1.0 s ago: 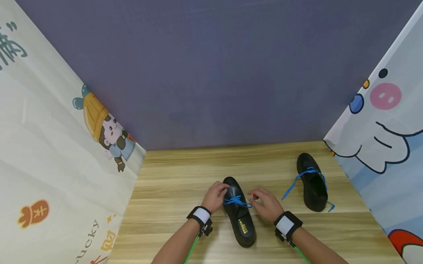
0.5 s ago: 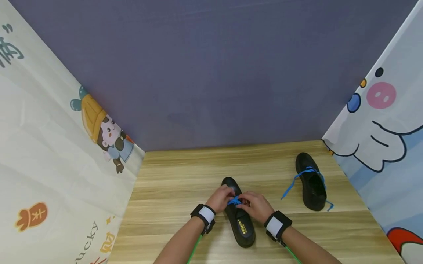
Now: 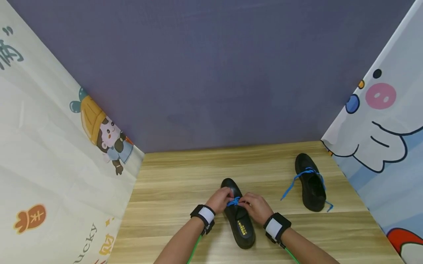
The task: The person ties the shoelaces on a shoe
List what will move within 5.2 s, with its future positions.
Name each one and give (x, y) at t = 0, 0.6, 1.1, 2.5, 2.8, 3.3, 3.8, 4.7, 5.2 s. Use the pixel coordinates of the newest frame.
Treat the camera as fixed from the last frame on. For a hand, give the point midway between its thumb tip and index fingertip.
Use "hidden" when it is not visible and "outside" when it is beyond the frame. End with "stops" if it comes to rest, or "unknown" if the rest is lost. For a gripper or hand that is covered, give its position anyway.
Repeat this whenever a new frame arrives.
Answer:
left hand: (234, 200) (235, 198) (230, 194) (232, 205) (229, 203) (230, 208) stops
right hand: (241, 206) (243, 204) (246, 204) (241, 209) (242, 209) (244, 207) (245, 208) (239, 200) (241, 190)

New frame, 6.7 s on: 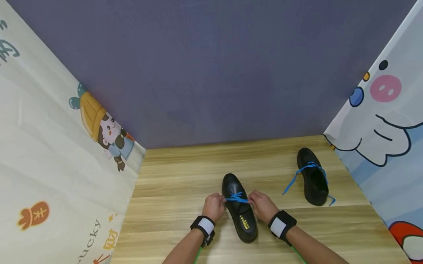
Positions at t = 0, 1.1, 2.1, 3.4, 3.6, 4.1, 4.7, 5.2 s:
left hand: (226, 202) (232, 200) (230, 201) (230, 202) (232, 201) (234, 198) (239, 196) (257, 200)
right hand: (251, 204) (246, 201) (257, 197) (250, 205) (248, 205) (237, 218) (237, 215) (253, 206)

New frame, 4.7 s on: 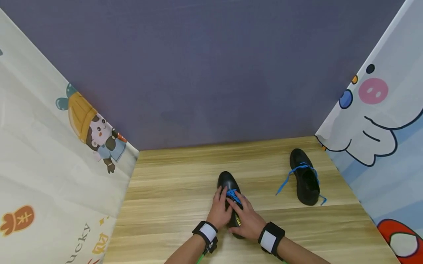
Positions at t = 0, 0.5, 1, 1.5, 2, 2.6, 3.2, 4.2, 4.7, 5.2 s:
black shoe with blue laces: (233, 203) (232, 202) (233, 200) (227, 188) (222, 177) (220, 173) (219, 168) stops
black shoe with blue laces: (305, 177) (305, 177) (305, 177) (305, 177) (305, 177) (305, 177) (305, 175) (306, 173) (303, 174) (292, 180)
left hand: (232, 197) (250, 201) (247, 203) (240, 191) (234, 179) (232, 175) (230, 167) (227, 186) (225, 198) (230, 203)
right hand: (230, 217) (246, 207) (258, 194) (263, 192) (263, 190) (268, 191) (293, 179) (302, 173) (303, 176) (293, 184)

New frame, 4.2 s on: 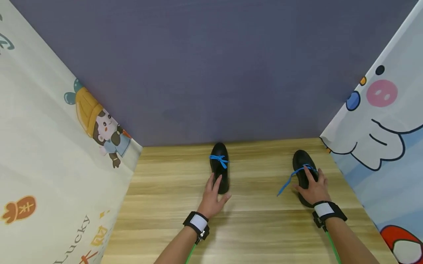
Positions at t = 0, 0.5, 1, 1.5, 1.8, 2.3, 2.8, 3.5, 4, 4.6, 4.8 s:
black shoe with blue laces: (307, 177) (305, 178) (293, 183) (278, 192) (267, 198) (250, 210) (247, 212) stops
left hand: (226, 186) (224, 198) (229, 203) (234, 205) (237, 204) (242, 203) (242, 203) (241, 207) (241, 209) (228, 207) (227, 208)
right hand: (304, 177) (304, 181) (293, 188) (279, 198) (267, 206) (248, 221) (252, 210) (259, 209) (260, 205) (271, 208) (271, 209)

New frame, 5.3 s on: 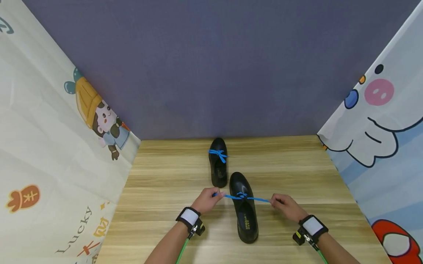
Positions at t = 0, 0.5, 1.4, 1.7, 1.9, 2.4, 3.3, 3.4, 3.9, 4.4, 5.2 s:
left hand: (222, 199) (225, 189) (207, 196) (213, 202) (218, 207) (218, 200) (230, 179) (232, 181) (242, 180) (247, 187) (247, 190)
right hand: (274, 205) (276, 192) (287, 200) (283, 208) (280, 212) (279, 207) (273, 181) (268, 183) (250, 190) (249, 182) (247, 191)

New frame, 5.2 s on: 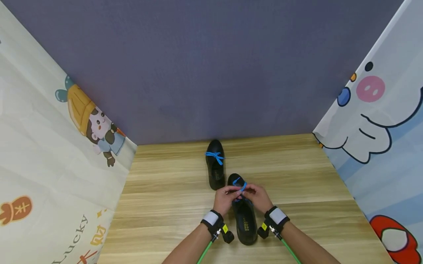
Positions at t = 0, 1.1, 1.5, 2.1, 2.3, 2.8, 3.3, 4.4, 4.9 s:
left hand: (244, 191) (239, 194) (240, 194) (240, 193) (240, 193) (240, 195) (240, 195) (240, 196) (227, 194)
right hand: (244, 192) (261, 184) (257, 183) (255, 194) (256, 196) (254, 201) (253, 196) (257, 204) (275, 202)

